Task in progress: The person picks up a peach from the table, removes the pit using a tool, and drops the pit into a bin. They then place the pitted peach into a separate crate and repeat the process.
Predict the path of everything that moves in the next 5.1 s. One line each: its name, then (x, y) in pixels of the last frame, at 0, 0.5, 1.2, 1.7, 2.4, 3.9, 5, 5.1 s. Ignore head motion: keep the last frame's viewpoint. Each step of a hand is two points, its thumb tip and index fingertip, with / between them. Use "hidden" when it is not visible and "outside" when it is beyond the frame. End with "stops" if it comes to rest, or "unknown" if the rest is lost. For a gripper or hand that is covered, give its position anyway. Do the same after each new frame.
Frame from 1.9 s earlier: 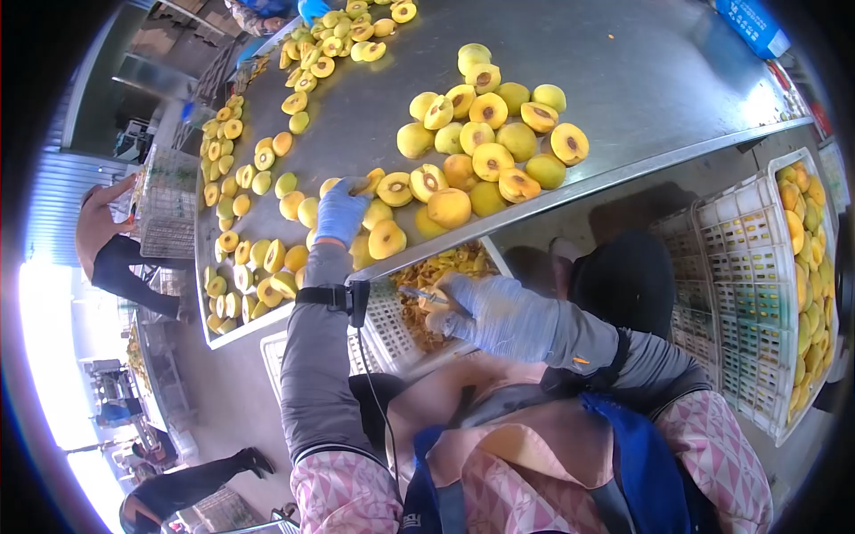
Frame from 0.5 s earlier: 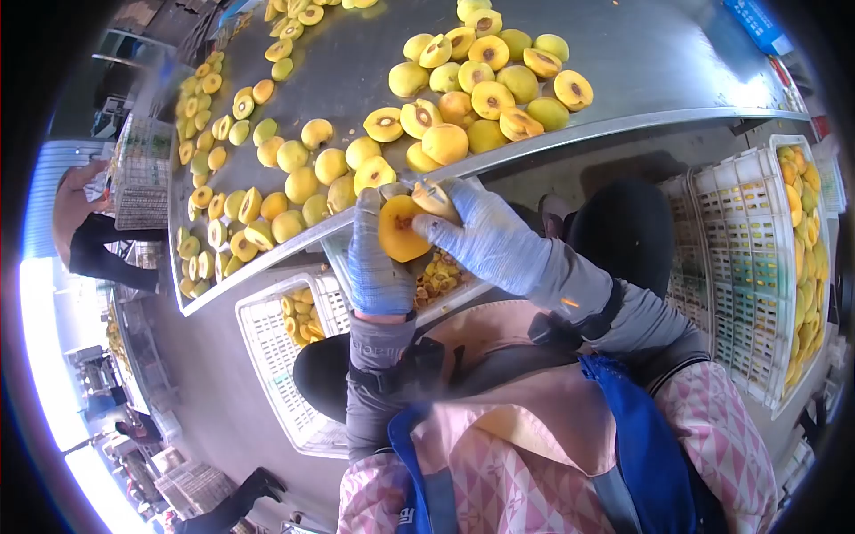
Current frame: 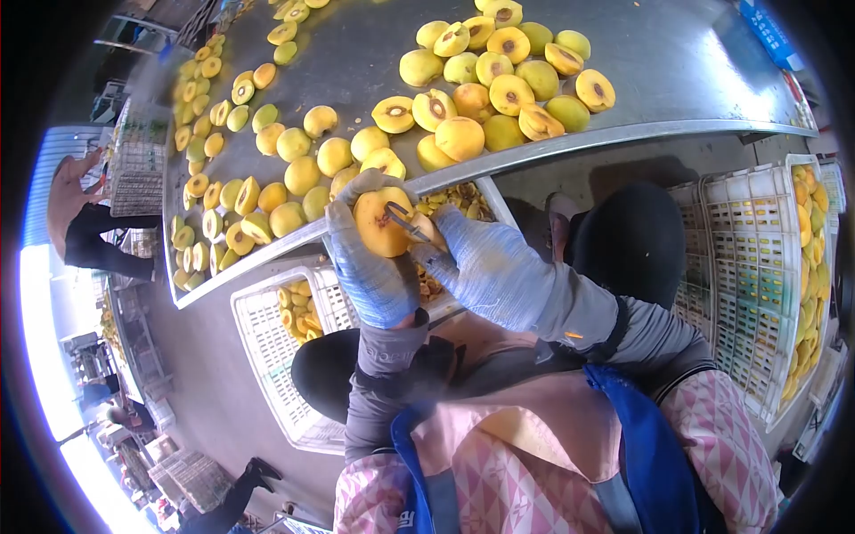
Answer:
pitting tool with wooden handle: (415, 226) (417, 237) (445, 264) (439, 264) (437, 270) (430, 231) (434, 221) (433, 224)
orange-yellow peach half: (383, 222) (397, 224) (420, 231) (333, 280) hidden hidden hidden hidden
orange-yellow peach half: (321, 121) (321, 121) (321, 121) (321, 121) (321, 121) (396, 212) (396, 221) (402, 222)
left hand: (338, 208)/(368, 178) (353, 208)/(381, 186) (383, 213)/(424, 205) (298, 258)/(319, 242) (320, 123)/(309, 99) (406, 202)/(388, 176) (328, 192)/(388, 165) (335, 192)/(394, 168)
right hand: (418, 258)/(432, 230) (422, 266)/(443, 240) (443, 256)/(448, 297) (442, 294)/(445, 281) (455, 297)/(467, 270) (430, 265)/(445, 239) (434, 259)/(440, 207) (430, 263)/(436, 207)

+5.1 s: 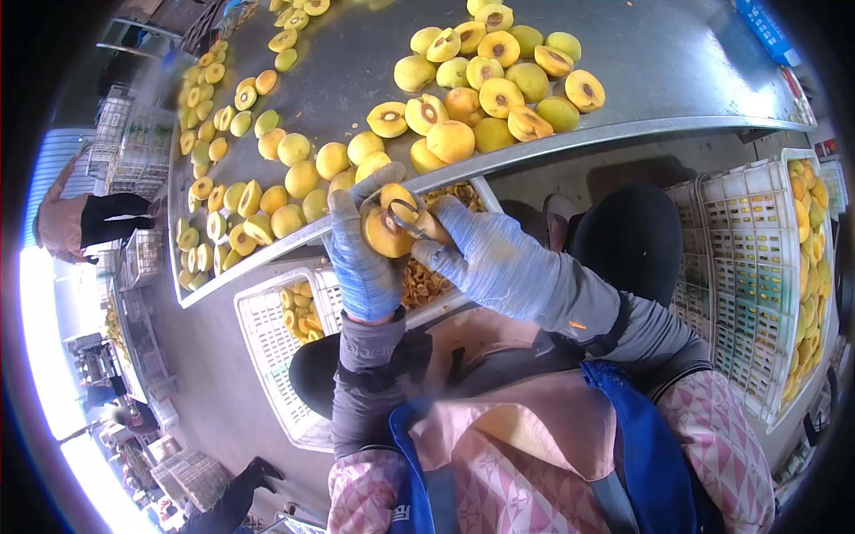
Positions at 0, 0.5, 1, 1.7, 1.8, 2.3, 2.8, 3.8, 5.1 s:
pitting tool with wooden handle: (419, 223) (424, 235) (424, 233) (425, 249) (426, 246) (429, 252) (420, 246) (426, 279) (430, 224)
orange-yellow peach half: (390, 222) (401, 228) (402, 226) (410, 223) (411, 222) (420, 227) (422, 222) hidden hidden
greenish-yellow peach half: (267, 123) (267, 123) (267, 123) (267, 123) (267, 123) (267, 123) (267, 123) (267, 123) (319, 160)
left hand: (326, 194)/(384, 171) (345, 196)/(399, 183) (348, 199)/(394, 185) (366, 204)/(403, 197) (369, 205)/(404, 197) (390, 202)/(411, 198) (396, 201)/(414, 195) (246, 229)/(238, 213) (276, 165)/(308, 136)
right hand: (416, 260)/(422, 207) (419, 270)/(435, 233) (415, 265)/(429, 236) (415, 278)/(418, 256) (416, 272)/(416, 261) (420, 277)/(420, 287) (415, 253)/(418, 266) (438, 302)/(445, 273) (433, 259)/(445, 228)

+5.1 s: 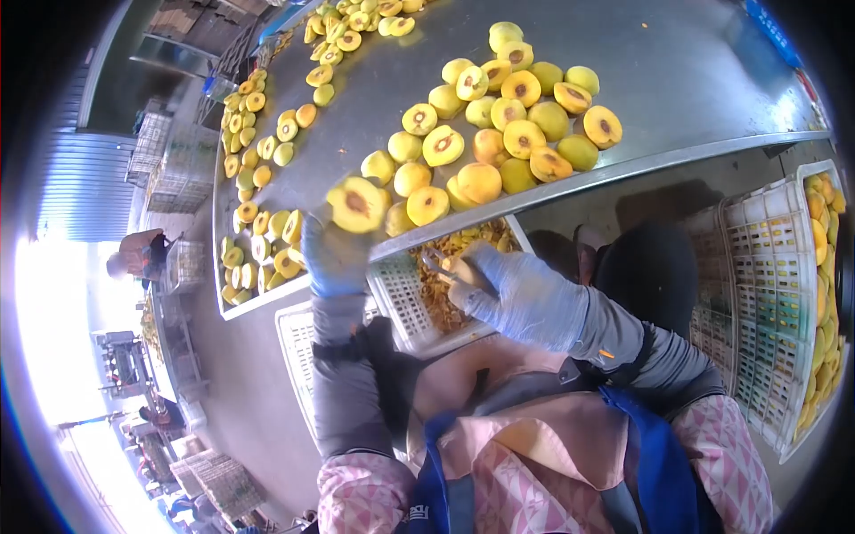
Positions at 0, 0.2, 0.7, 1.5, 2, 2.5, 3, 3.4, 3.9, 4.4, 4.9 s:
pitting tool with wooden handle: (452, 267) (454, 263) (451, 268) (450, 280) (460, 302) (438, 297) (459, 296) (450, 281) (435, 265) (449, 249) (442, 259)
greenish-yellow peach half: (357, 204) (408, 244) (427, 260) (434, 263) (440, 259) (393, 273) (319, 323) hidden hidden hidden hidden
orange-yellow peach half: (342, 214) (342, 214) (342, 214) (342, 214) (342, 214) (342, 214) (342, 214) (341, 210) (376, 248) (421, 244) (412, 252)
left hand: (319, 207)/(347, 179) (385, 237)/(411, 210) (395, 255)/(423, 222) (394, 242)/(432, 232) (414, 255)/(437, 233) (418, 267)/(413, 249) (331, 332)/(320, 317) (344, 218)/(330, 198) (329, 230)/(374, 211) (383, 244)/(399, 203) (379, 246)/(393, 221)
right hand: (453, 298)/(465, 270) (458, 292)/(468, 268) (451, 303)/(458, 272) (443, 301)/(452, 289) (460, 279)/(452, 322) (443, 319)/(452, 296) (469, 318)/(482, 296) (455, 304)/(472, 282) (441, 295)/(456, 270) (446, 271)/(457, 252) (443, 286)/(461, 262)

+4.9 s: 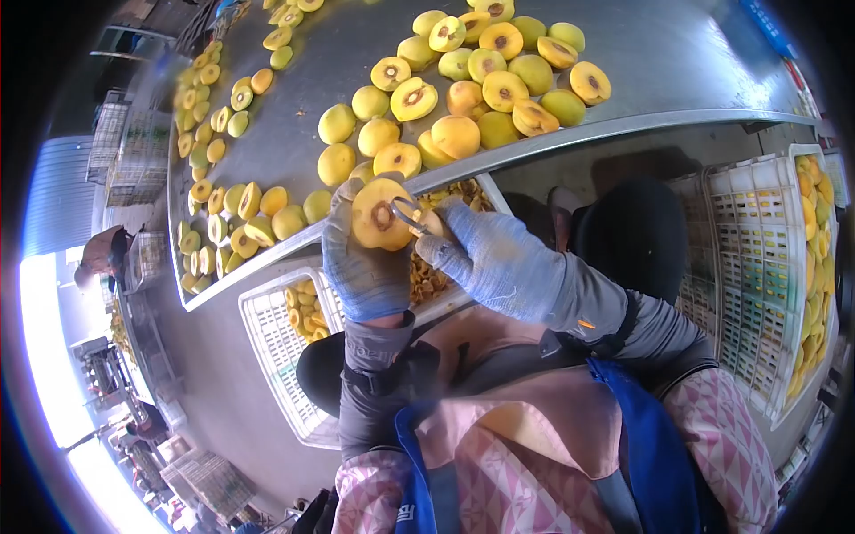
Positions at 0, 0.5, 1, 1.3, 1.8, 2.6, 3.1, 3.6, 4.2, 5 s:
pitting tool with wooden handle: (419, 220) (413, 225) (415, 248) (416, 256) (432, 276) (418, 255) (430, 267) (431, 259) (445, 244) (428, 224)
orange-yellow peach half: (383, 215) (384, 219) (396, 232) (398, 237) (407, 240) (407, 229) (375, 241) hidden hidden hidden
yellow peach half: (337, 164) (337, 164) (337, 164) (337, 164) (337, 164) (337, 164) (337, 164) (337, 164) (337, 164) (379, 217)
left hand: (345, 210)/(359, 180) (348, 226)/(359, 185) (360, 216)/(383, 193) (354, 216)/(388, 197) (360, 214)/(401, 201) (392, 213)/(406, 198) (361, 239)/(351, 209) (262, 294)/(259, 286) (375, 216)/(372, 201) (324, 205)/(367, 167)
right hand: (424, 252)/(441, 224) (410, 258)/(419, 237) (416, 278)/(434, 255) (415, 285)/(425, 257) (427, 260)/(435, 301) (420, 257)/(419, 273) (427, 250)/(424, 286) (437, 277)/(456, 257) (468, 257)/(473, 243) (435, 250)/(448, 231)

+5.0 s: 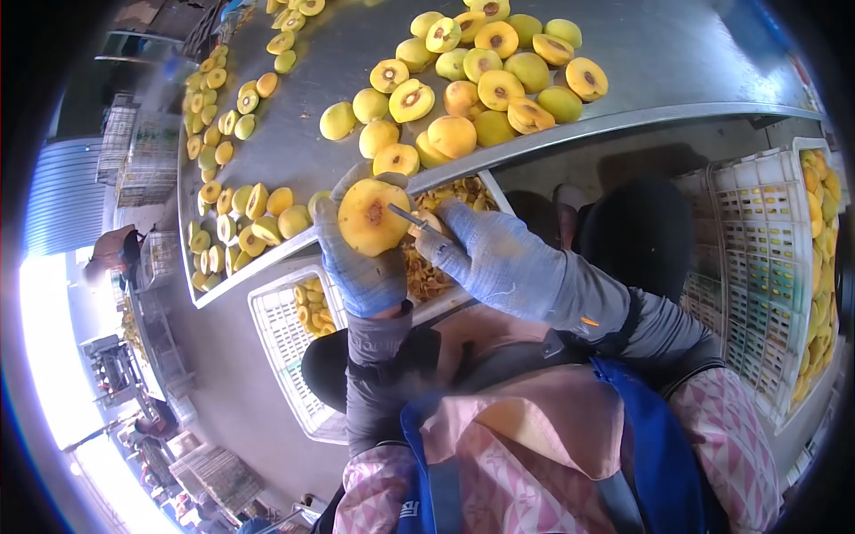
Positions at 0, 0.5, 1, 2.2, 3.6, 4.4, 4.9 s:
pitting tool with wooden handle: (419, 223) (417, 221) (418, 238) (424, 267) (419, 226) (420, 255) (421, 260)
yellow peach half: (373, 216) (386, 219) (399, 222) hidden hidden hidden hidden
orange-yellow peach half: (279, 200) (279, 200) (279, 200) (279, 200) (378, 229) (400, 237) (408, 236)
left hand: (319, 206)/(362, 169) (398, 209)/(361, 179) (345, 203)/(393, 181) (288, 299)/(291, 290) (319, 222)/(362, 184) (349, 200)/(403, 197) (361, 205)/(404, 205)
right hand: (425, 248)/(440, 230) (421, 246)/(438, 225) (421, 257)/(433, 235) (434, 290)/(448, 267) (422, 255)/(437, 229) (424, 278)/(438, 247) (423, 284)/(434, 256)

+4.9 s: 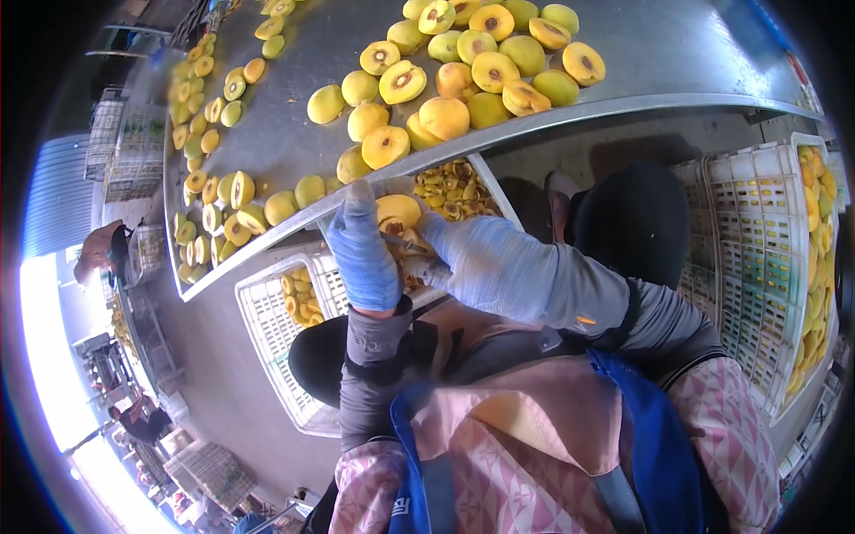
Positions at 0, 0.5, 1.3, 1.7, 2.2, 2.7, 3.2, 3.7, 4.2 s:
pitting tool with wooden handle: (412, 244) (411, 237) (417, 244) (423, 254) (417, 256) (418, 248) (413, 240) (414, 203) (412, 208)
orange-yellow peach half: (398, 219) (395, 211) (352, 245) (272, 331) hidden hidden hidden hidden hidden
yellow peach half: (281, 207) (281, 207) (281, 207) (281, 207) (281, 207) (282, 201) (289, 189) (379, 200) (378, 204)
left hand: (349, 186)/(394, 187) (368, 190)/(380, 182) (284, 226)/(347, 202) (254, 304)/(243, 294) (395, 269)/(394, 236) (289, 212)/(270, 199) (258, 191)/(298, 164) (317, 197)/(372, 174) (323, 211)/(369, 165)
right hand: (414, 270)/(425, 240) (407, 262)/(420, 251) (418, 251)/(426, 253) (433, 264)/(445, 241) (423, 270)/(435, 247) (431, 265)/(443, 239) (423, 261)/(436, 233) (420, 232)/(428, 200) (412, 240)/(421, 192)

